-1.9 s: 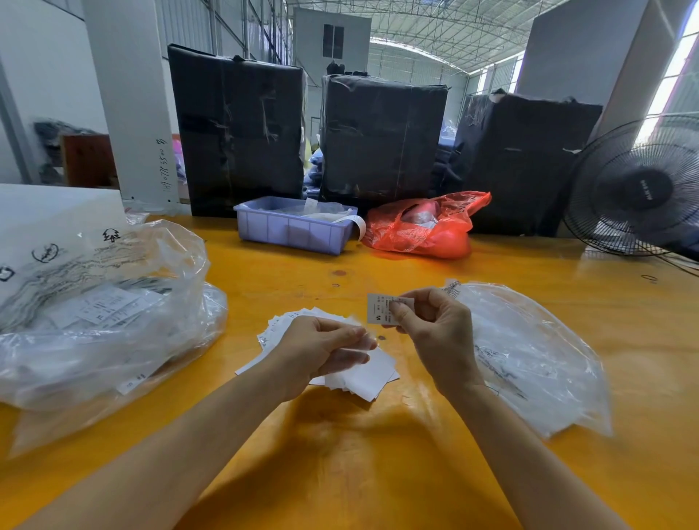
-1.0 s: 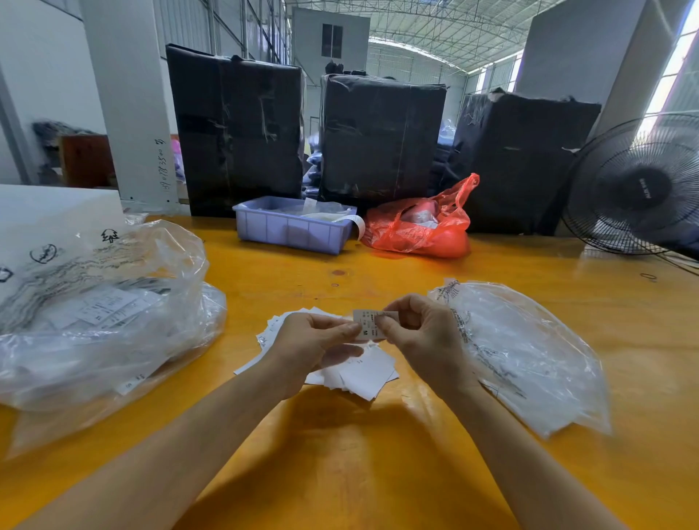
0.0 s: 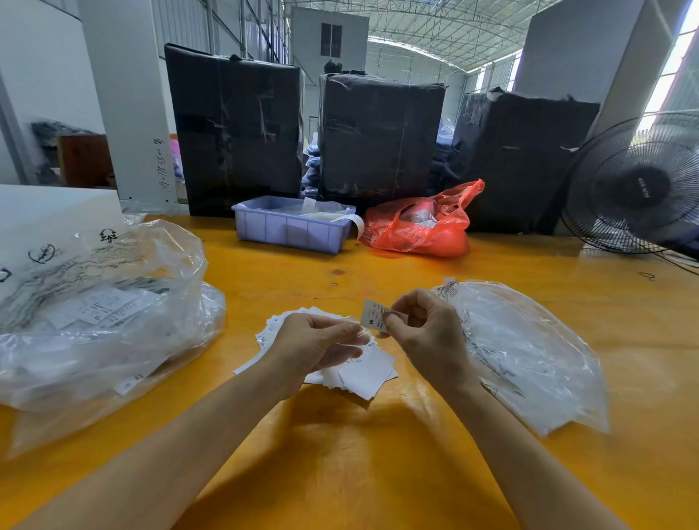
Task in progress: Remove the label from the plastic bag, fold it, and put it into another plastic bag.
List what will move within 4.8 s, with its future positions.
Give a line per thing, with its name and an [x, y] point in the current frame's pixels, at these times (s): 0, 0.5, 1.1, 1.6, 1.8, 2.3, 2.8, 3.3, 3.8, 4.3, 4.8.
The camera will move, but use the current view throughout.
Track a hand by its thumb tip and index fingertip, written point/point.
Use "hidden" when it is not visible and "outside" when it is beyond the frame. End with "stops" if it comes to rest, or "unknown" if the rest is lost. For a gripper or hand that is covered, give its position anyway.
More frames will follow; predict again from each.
white printed label: [378, 317] [367, 327] [381, 320] [375, 324] [365, 337] [368, 337] [366, 344] [347, 333] [356, 338] [362, 335] hidden
left hand: [360, 325]/[362, 327] [355, 324]/[360, 325] [355, 324]/[359, 329] [357, 324]/[362, 330] [354, 324]/[358, 329] [361, 341]/[360, 341] [366, 330]/[368, 338] [351, 311]/[349, 315] [352, 311]/[347, 320] [360, 326]/[353, 334] [117, 254]/[110, 261]
right hand: [385, 315]/[391, 314] [379, 328]/[384, 326] [387, 318]/[381, 310] [382, 323]/[376, 319] [374, 332]/[371, 332] [373, 338]/[368, 332] [366, 337]/[368, 318] [348, 338]/[353, 303] [360, 326]/[359, 305] [375, 317]/[374, 305] [495, 345]/[514, 336]

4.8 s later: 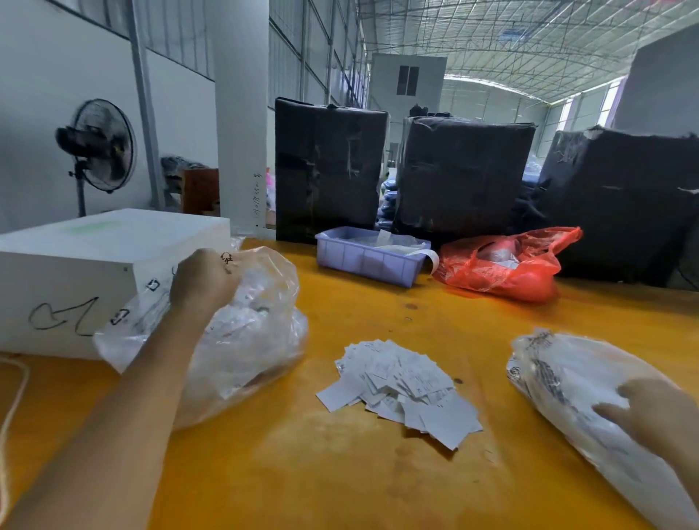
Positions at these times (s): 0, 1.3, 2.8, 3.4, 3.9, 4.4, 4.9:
small clear plastic sleeve: hidden hidden [462, 366] [439, 375] [421, 366] hidden hidden
left hand: [232, 275]/[226, 280] [390, 317]/[389, 309] [466, 334]/[461, 366] [447, 360]/[434, 364] [428, 350]/[416, 352] [410, 351]/[401, 352] [418, 367]/[409, 365]
right hand: [598, 413]/[622, 406] [611, 383]/[610, 384] [472, 356]/[467, 360] [446, 374]/[441, 371] [466, 379]/[468, 372] [438, 407]/[416, 350] [424, 391]/[431, 359]

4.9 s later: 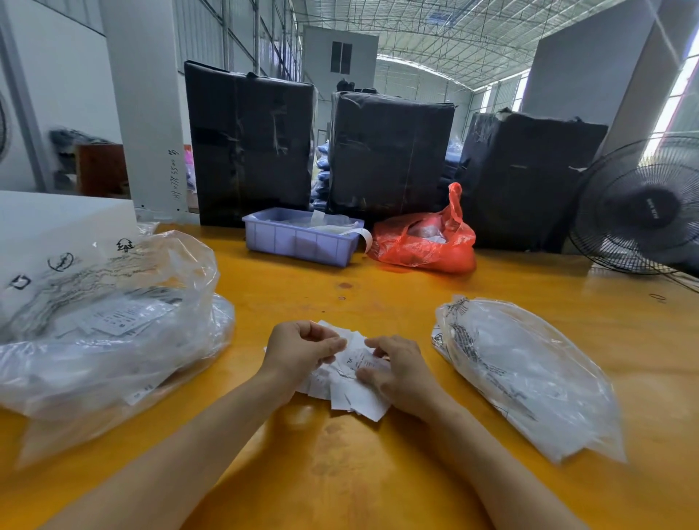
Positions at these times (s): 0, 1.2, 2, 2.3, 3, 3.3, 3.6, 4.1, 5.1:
white printed label: hidden [380, 347] [387, 333] [383, 342] [382, 339] [383, 336] [381, 342] [379, 353] [357, 357]
left hand: [346, 343]/[337, 343] [372, 365]/[367, 359] [370, 364]/[370, 355] [371, 365]/[369, 355] [376, 368]/[376, 360] [374, 365]/[372, 358] [377, 367]/[374, 360] [369, 343]/[371, 354] [361, 326]/[364, 343]
right hand: [355, 367]/[361, 335] [387, 334]/[379, 334] [393, 324]/[388, 320] [389, 331]/[385, 328] [389, 329]/[386, 325] [391, 327]/[388, 322] [387, 332]/[383, 327] [383, 341]/[379, 340] [375, 342]/[372, 338]

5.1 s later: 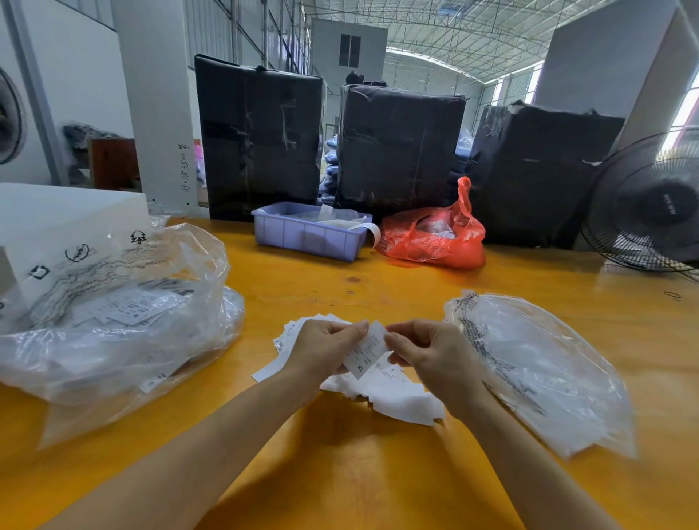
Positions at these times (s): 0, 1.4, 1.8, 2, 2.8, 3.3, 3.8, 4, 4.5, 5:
white printed label: hidden hidden hidden hidden [399, 400] [396, 398] [393, 352] [395, 328] [406, 315] [392, 329]
small clear plastic sleeve: hidden hidden hidden [488, 284] [357, 345] [345, 343] [349, 339] [350, 337] [354, 333] [348, 331]
right hand: [384, 335]/[381, 332] [509, 359]/[517, 367] [512, 329]/[512, 330] [495, 290]/[491, 295] [392, 430]/[393, 382] [388, 415]/[394, 386] [398, 357]/[379, 353] [400, 351]/[396, 352] [398, 322]/[405, 319] [395, 328]/[394, 318]

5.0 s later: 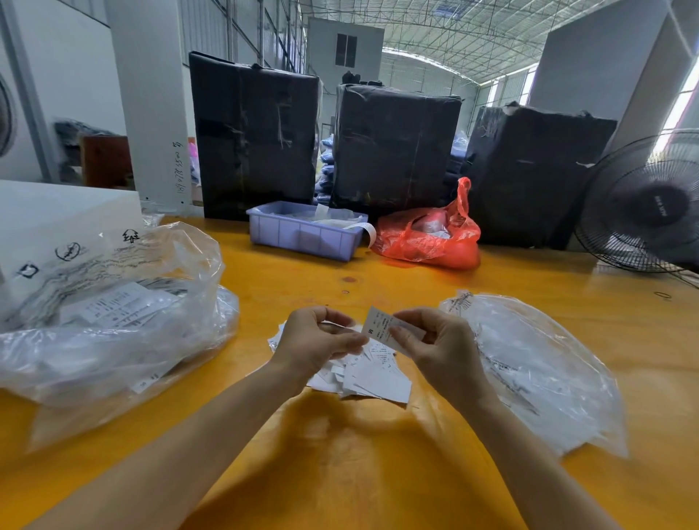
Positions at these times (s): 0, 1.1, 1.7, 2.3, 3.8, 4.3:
white printed label: [387, 329] [373, 366] [397, 331] [397, 335] [387, 351] [385, 363]
small clear plastic sleeve: [343, 331] [357, 370] [361, 354] [358, 350] [364, 354] [370, 363]
left hand: [368, 340]/[352, 326] [374, 337]/[375, 360] [369, 351]/[366, 345] [365, 343]/[366, 339] [368, 330]/[375, 341] [370, 338]/[373, 352]
right hand: [390, 327]/[389, 318] [375, 357]/[371, 337] [400, 322]/[399, 318] [401, 325]/[399, 323] [388, 342]/[392, 342] [384, 355]/[387, 353]

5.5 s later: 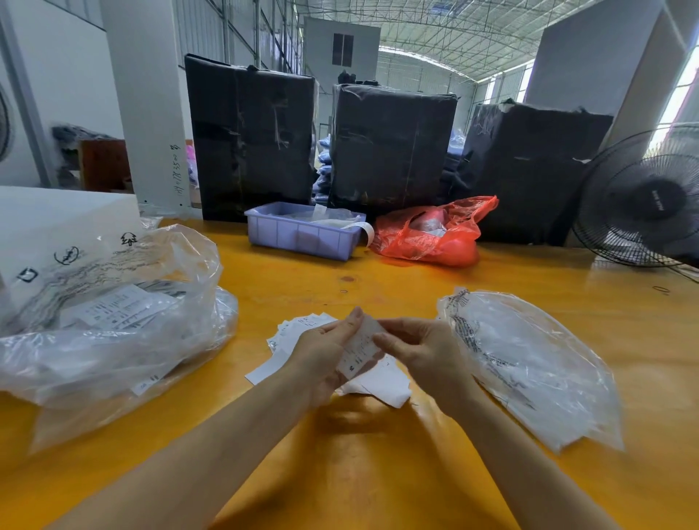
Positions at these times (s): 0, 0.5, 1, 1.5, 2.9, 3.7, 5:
white printed label: [359, 346] [378, 317] hidden hidden hidden hidden hidden
small clear plastic sleeve: [359, 346] [378, 317] hidden hidden hidden hidden hidden
white printed label: hidden hidden hidden hidden hidden [374, 338] [391, 333]
small clear plastic sleeve: hidden hidden hidden hidden [347, 335] [341, 332] [365, 345]
left hand: [365, 311]/[371, 328] [361, 325]/[361, 327] unknown
right hand: [373, 335]/[369, 321] [411, 308]/[407, 305] [491, 358]/[514, 351] [510, 347]/[507, 351] [367, 371]/[387, 350] [381, 350]/[378, 343] [393, 323]/[389, 318]

